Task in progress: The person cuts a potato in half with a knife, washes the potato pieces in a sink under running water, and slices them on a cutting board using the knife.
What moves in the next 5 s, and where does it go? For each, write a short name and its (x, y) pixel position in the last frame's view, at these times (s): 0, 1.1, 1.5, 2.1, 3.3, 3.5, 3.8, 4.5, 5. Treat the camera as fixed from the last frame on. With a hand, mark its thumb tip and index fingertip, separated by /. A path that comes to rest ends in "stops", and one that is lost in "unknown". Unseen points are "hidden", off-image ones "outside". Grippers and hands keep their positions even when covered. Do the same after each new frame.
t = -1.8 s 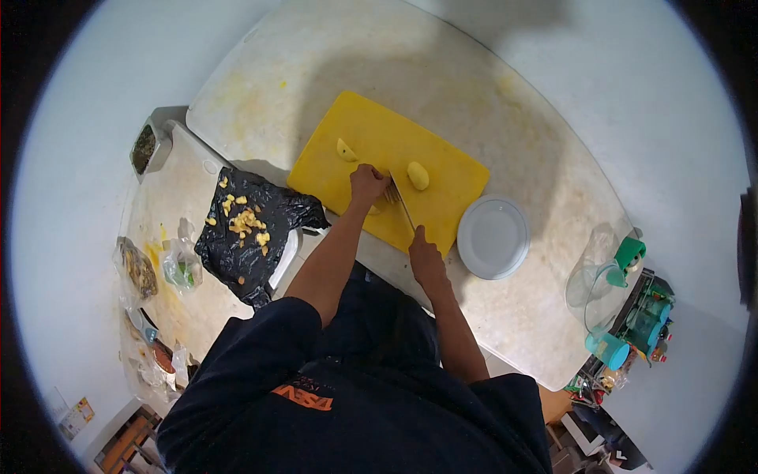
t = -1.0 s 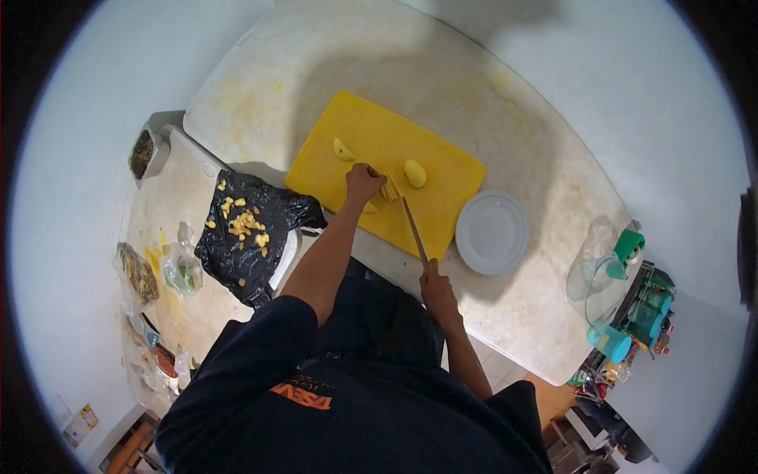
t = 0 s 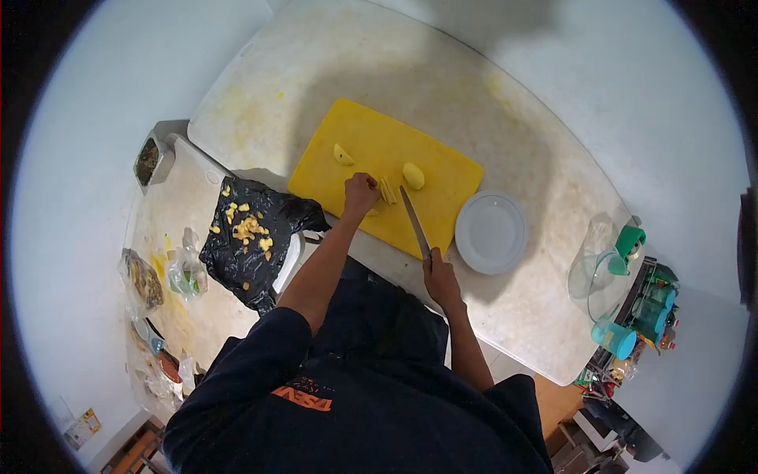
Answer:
steel kitchen knife: (419, 232) (392, 225) (391, 224) (392, 223) (422, 204) (434, 198) (431, 200) (429, 209) (429, 209)
clear glass bowl: (600, 284) (600, 284) (600, 284) (600, 284) (600, 284) (600, 284) (600, 284) (602, 285) (599, 265)
right hand: (425, 259)/(431, 258) (398, 258)/(406, 243) (397, 255)/(404, 242) (396, 253)/(405, 237) (421, 243)/(431, 226) (422, 233)/(435, 221) (418, 229)/(435, 217) (591, 293)/(579, 281) (578, 281)/(572, 272)

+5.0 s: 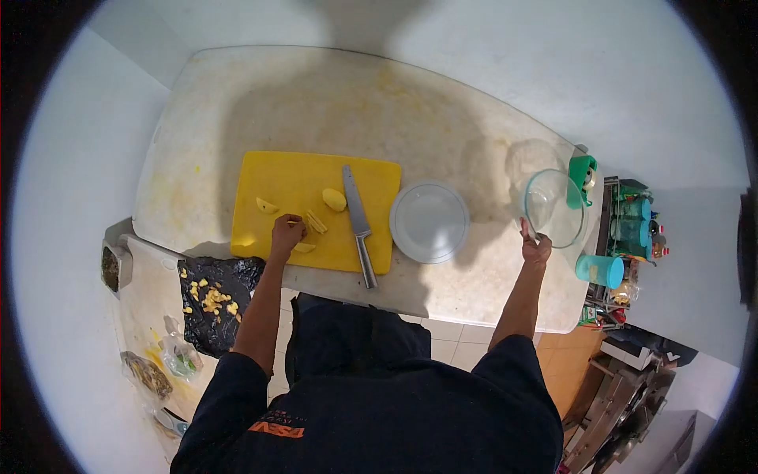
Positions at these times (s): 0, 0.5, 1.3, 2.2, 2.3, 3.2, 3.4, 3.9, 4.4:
steel kitchen knife: (359, 223) (359, 223) (359, 223) (357, 246) (357, 248) (342, 245) (342, 225) (357, 138) (354, 138)
clear glass bowl: (553, 209) (417, 108) (329, 109) stops
bunch of thin potato strips: (316, 222) (316, 222) (316, 222) (316, 222) (316, 222) (316, 215) (317, 186) (342, 109) (344, 130)
left hand: (303, 224)/(301, 221) (295, 222)/(292, 218) (287, 234)/(283, 229) (303, 223)/(306, 224) (303, 224)/(305, 223) (296, 214)/(300, 212) (291, 193)/(298, 188) (301, 140)/(306, 136) (293, 154)/(298, 146)
right hand: (538, 232)/(530, 225) (435, 147)/(428, 147) (342, 151)/(343, 156) (377, 268)/(374, 246) (375, 270)/(370, 249) (362, 262)/(356, 244) (362, 248)/(357, 225) (374, 182)/(365, 151) (370, 177)/(362, 149)

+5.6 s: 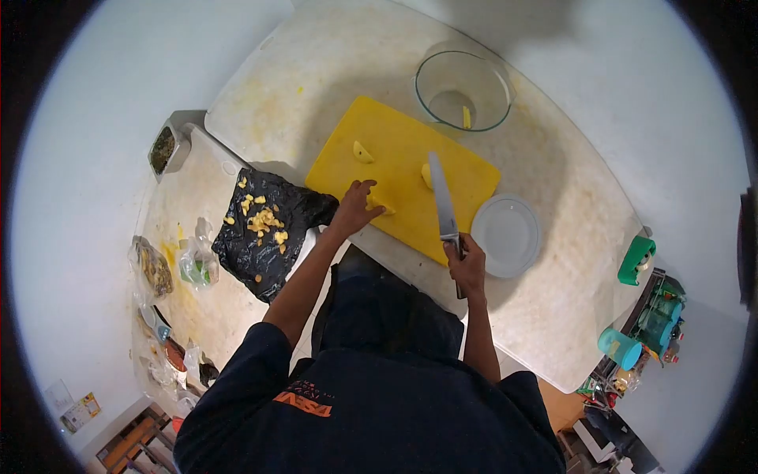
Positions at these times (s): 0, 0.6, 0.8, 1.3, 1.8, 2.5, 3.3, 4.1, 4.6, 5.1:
steel kitchen knife: (447, 218) (429, 218) (409, 212) (395, 212) stops
right hand: (448, 244)/(453, 237) (430, 244)/(441, 237) (413, 240)/(421, 236) (406, 243)/(410, 236) (407, 243)/(411, 237) (405, 240)/(410, 234) (402, 239)/(409, 231) stops

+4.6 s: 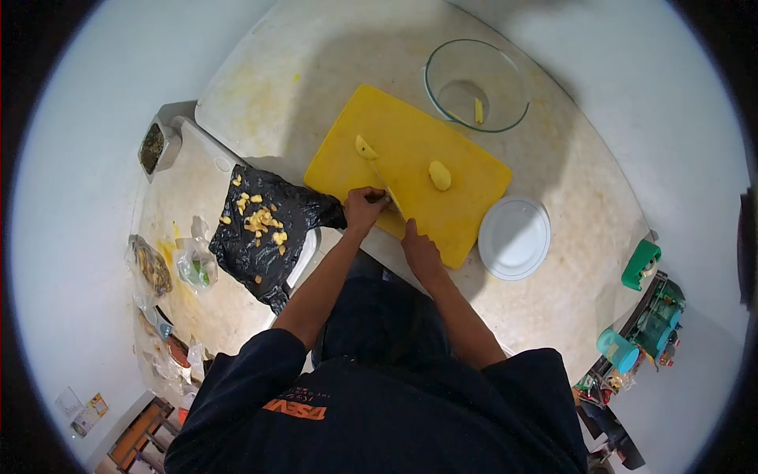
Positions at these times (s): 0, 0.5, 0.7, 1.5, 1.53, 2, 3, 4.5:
steel kitchen knife: (397, 205) (399, 207) (408, 231) (421, 249) (421, 250) (447, 251) (414, 251) (402, 211)
peeled potato slab: (390, 201) (390, 198) (391, 200) (391, 199) (391, 199) (391, 202) (376, 165) (389, 196)
left hand: (388, 199)/(382, 195) (388, 198)/(381, 192) (388, 199)/(381, 194) (390, 197)/(383, 190) (391, 198)/(384, 190) (390, 198)/(385, 187) (373, 163)/(369, 162) (389, 197)/(384, 185)
right hand: (408, 239)/(413, 228) (411, 242)/(415, 229) (421, 264)/(427, 247) (437, 291)/(444, 276) (437, 290)/(444, 276) (452, 284)/(458, 276) (429, 277)/(435, 271) (413, 246)/(416, 237)

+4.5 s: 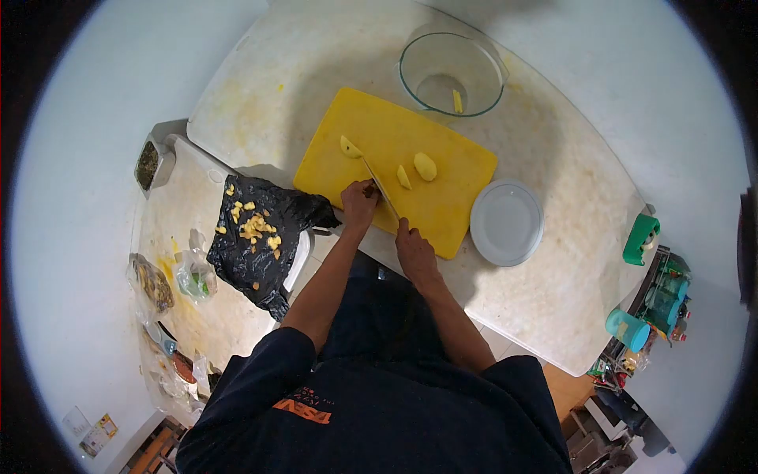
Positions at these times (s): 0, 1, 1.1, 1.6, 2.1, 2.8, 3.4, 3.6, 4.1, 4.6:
steel kitchen knife: (390, 204) (388, 200) (388, 201) (387, 200) (388, 200) (403, 226) (421, 244) (402, 222) (393, 214) (391, 212)
right hand: (404, 237)/(407, 229) (402, 236)/(405, 222) (401, 236)/(404, 222) (397, 236)/(404, 219) (399, 233)/(403, 221) (417, 259)/(422, 246) (428, 278)/(435, 269) (410, 251)/(416, 240) (404, 243)/(409, 234) (404, 241)/(407, 228)

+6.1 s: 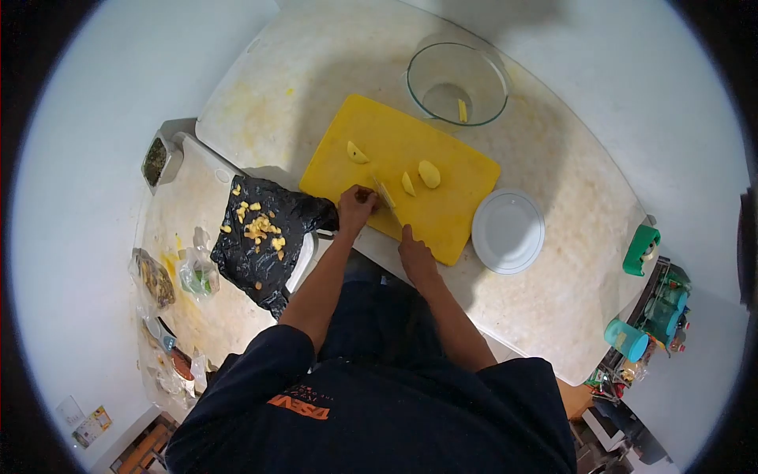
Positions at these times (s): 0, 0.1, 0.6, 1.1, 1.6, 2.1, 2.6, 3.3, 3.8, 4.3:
steel kitchen knife: (394, 213) (394, 214) (412, 248) (404, 223) (393, 215) (390, 213) (390, 212) (391, 214) (407, 244) (402, 227)
right hand: (403, 247)/(408, 230) (403, 247)/(408, 231) (428, 288)/(434, 267) (407, 248)/(414, 234) (402, 245)/(407, 230) (400, 243)/(406, 232) (400, 240)/(405, 229) (400, 247)/(406, 230) (415, 279)/(422, 261) (409, 260)/(417, 244)

